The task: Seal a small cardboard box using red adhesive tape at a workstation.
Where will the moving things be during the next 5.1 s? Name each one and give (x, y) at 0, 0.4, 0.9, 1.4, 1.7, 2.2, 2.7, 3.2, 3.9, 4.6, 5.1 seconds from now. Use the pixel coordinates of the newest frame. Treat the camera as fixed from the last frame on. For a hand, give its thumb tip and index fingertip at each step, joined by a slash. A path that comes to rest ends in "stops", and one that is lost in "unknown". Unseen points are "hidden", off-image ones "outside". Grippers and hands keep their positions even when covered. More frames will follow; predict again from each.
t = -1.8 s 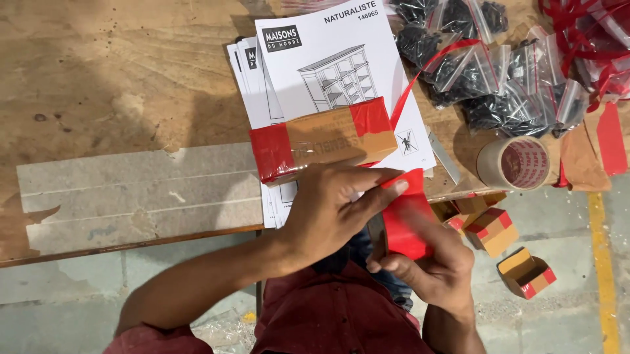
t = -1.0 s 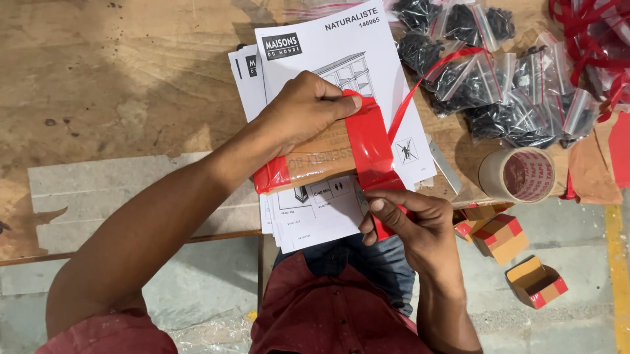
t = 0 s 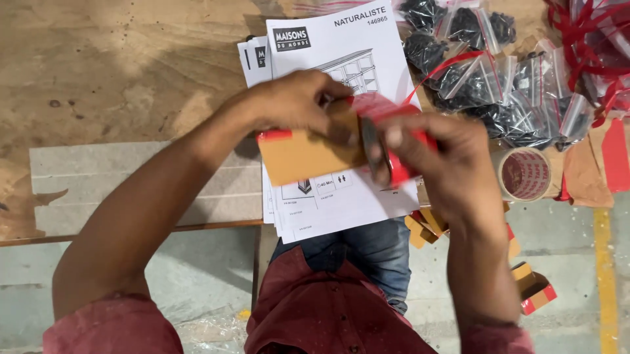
red tape roll: (394, 149) (383, 101) (385, 104) (382, 95) (384, 96) (384, 95) (386, 102) (395, 119) (383, 124) (393, 137) (383, 175)
cardboard box with red taped ends and ribbon: (323, 146) (321, 122) (321, 126) stops
left hand: (342, 147)/(350, 103) (355, 169)/(353, 134) (393, 176)/(370, 40) (389, 147)/(369, 58) (389, 149)/(370, 59) (390, 147)/(370, 56) (390, 150)/(370, 54) (396, 175)/(382, 79) (357, 158)/(370, 78) (358, 152)/(368, 91) (359, 159)/(379, 78)
right hand: (389, 135)/(375, 132) (383, 51)/(360, 61) (400, 58)/(401, 36) (362, 179)/(402, 124) (403, 156)/(405, 140) (404, 151)/(395, 141) (406, 129)/(402, 120) (403, 139)/(397, 134) (403, 125)/(398, 123) (382, 144)/(388, 83) (387, 183)/(379, 172)

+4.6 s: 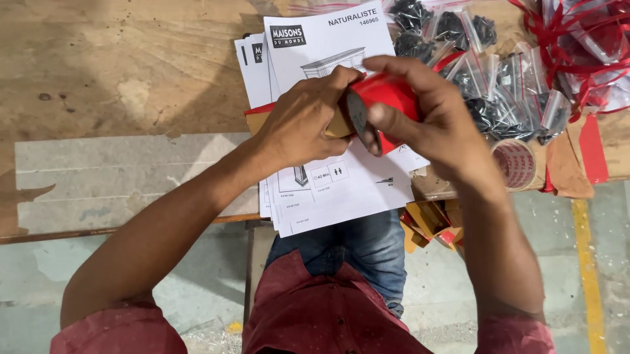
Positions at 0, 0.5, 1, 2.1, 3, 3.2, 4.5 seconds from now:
red tape roll: (382, 114) (374, 155) (366, 164) (370, 159) (370, 159) (370, 159) (362, 86)
cardboard box with red taped ends and ribbon: (315, 118) (314, 120) (308, 114) (311, 117) (311, 115) (311, 112) (308, 87)
left hand: (348, 139)/(357, 77) (349, 148)/(366, 68) (346, 142)/(359, 65) (333, 135)/(369, 107) (334, 136)/(368, 123) (338, 137)/(367, 128) (315, 122)/(313, 26)
right hand: (373, 119)/(375, 66) (377, 163)/(370, 154) (365, 176)/(360, 167) (389, 144)/(383, 103) (378, 103)/(378, 98) (379, 103)/(379, 98) (350, 86)/(354, 47)

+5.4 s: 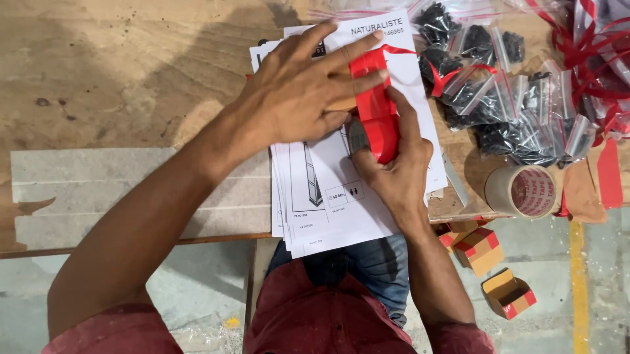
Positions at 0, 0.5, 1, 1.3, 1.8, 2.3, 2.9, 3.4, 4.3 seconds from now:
red tape roll: (374, 140) (383, 141) (383, 141) (381, 139) (381, 139) (382, 138) (385, 143) (384, 157) (387, 162)
cardboard box with red taped ends and ribbon: (320, 90) (325, 81) (338, 87) (328, 89) (320, 90) (322, 90) (325, 91) (321, 85) (321, 85)
metal cutter blade: (455, 180) (455, 180) (448, 187) (455, 207) (435, 169) (398, 100) (417, 99) hidden hidden
left hand: (343, 115)/(381, 74) (344, 105)/(385, 77) (385, 169)/(374, 109) (397, 158)/(350, 88) (395, 164)/(342, 82) (399, 168)/(345, 83) (402, 174)/(348, 85) (400, 195)/(344, 103) (401, 201)/(350, 113)
right hand: (364, 145)/(398, 85) (482, 138)/(499, 114) (448, 228)/(455, 196) (482, 229)/(477, 213) (444, 103)/(432, 95) (433, 105)/(411, 93) (461, 95)/(445, 96) (482, 157)/(477, 156) (408, 158)/(397, 141)

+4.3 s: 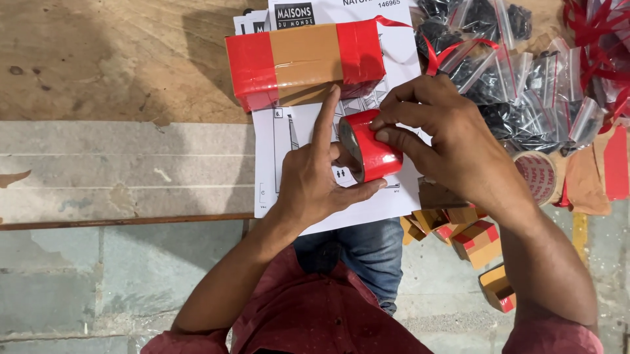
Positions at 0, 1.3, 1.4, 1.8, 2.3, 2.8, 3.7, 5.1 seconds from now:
left hand: (384, 186)/(331, 91) (388, 189)/(361, 110) (387, 188)/(360, 111) (385, 188)/(362, 113) (384, 184)/(362, 111) (384, 180)/(359, 109) (383, 187)/(368, 116) (383, 185)/(370, 116)
right hand: (391, 141)/(380, 122) (404, 149)/(401, 127) (404, 147)/(401, 127) (403, 141)/(400, 125) (411, 140)/(409, 123) (400, 142)/(397, 126) (406, 153)/(414, 134) (410, 152)/(418, 137)

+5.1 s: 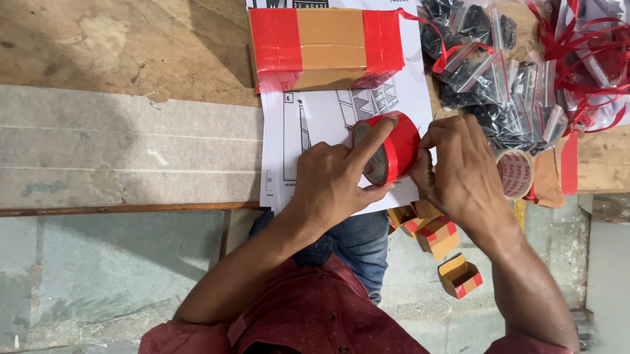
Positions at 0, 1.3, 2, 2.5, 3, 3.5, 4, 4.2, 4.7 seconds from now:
red tape roll: (388, 148) (389, 146) (388, 162) (368, 172) (360, 181) (363, 180) (362, 179) (362, 178) (366, 188)
cardboard box with red taped ends and ribbon: (326, 48) (326, 48) (326, 48) (326, 48) (327, 40) (325, 36) (318, 28) (311, 29) (352, 63)
left hand: (390, 184)/(390, 116) (388, 185)/(393, 114) (403, 193)/(406, 160) (378, 186)/(375, 179) (360, 198)/(366, 190) (361, 200)/(369, 192) (364, 201)/(369, 192) (364, 201)/(368, 193) (364, 208)/(372, 201)
right hand: (420, 153)/(434, 139) (427, 153)/(430, 148) (426, 172)/(429, 166) (405, 148)/(427, 111) (364, 59)/(399, 62) (396, 48)/(414, 47) (378, 52)/(397, 39) (379, 48)/(394, 41) (384, 49)/outside

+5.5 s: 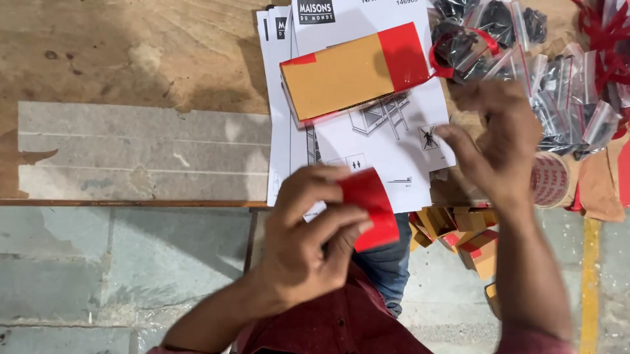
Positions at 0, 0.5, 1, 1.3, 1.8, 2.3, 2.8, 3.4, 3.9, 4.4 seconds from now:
red tape roll: (364, 208) (365, 211) (347, 164) (337, 156) (335, 156) (337, 157) (361, 160) (344, 135) (355, 165) (353, 175)
cardboard box with red taped ends and ribbon: (354, 73) (354, 73) (354, 73) (354, 73) (354, 73) (361, 74) (370, 73) (367, 68) (371, 79) (365, 81)
left hand: (372, 223)/(363, 215) (346, 173)/(342, 174) (305, 30)/(294, 34) (294, 37)/(293, 37) (300, 55)/(295, 48) (312, 140)/(312, 53) (324, 142)/(314, 61) (336, 150)/(309, 67) (337, 143)/(310, 76) (329, 148)/(303, 58)
right hand: (435, 128)/(468, 103) (356, 263)/(387, 192) (340, 169)/(330, 158) (328, 161)/(317, 150) (328, 163)/(319, 155) (333, 162)/(322, 160) (364, 152)/(356, 150) (339, 95)/(326, 100) (352, 141)/(340, 150) (341, 144)/(331, 155)

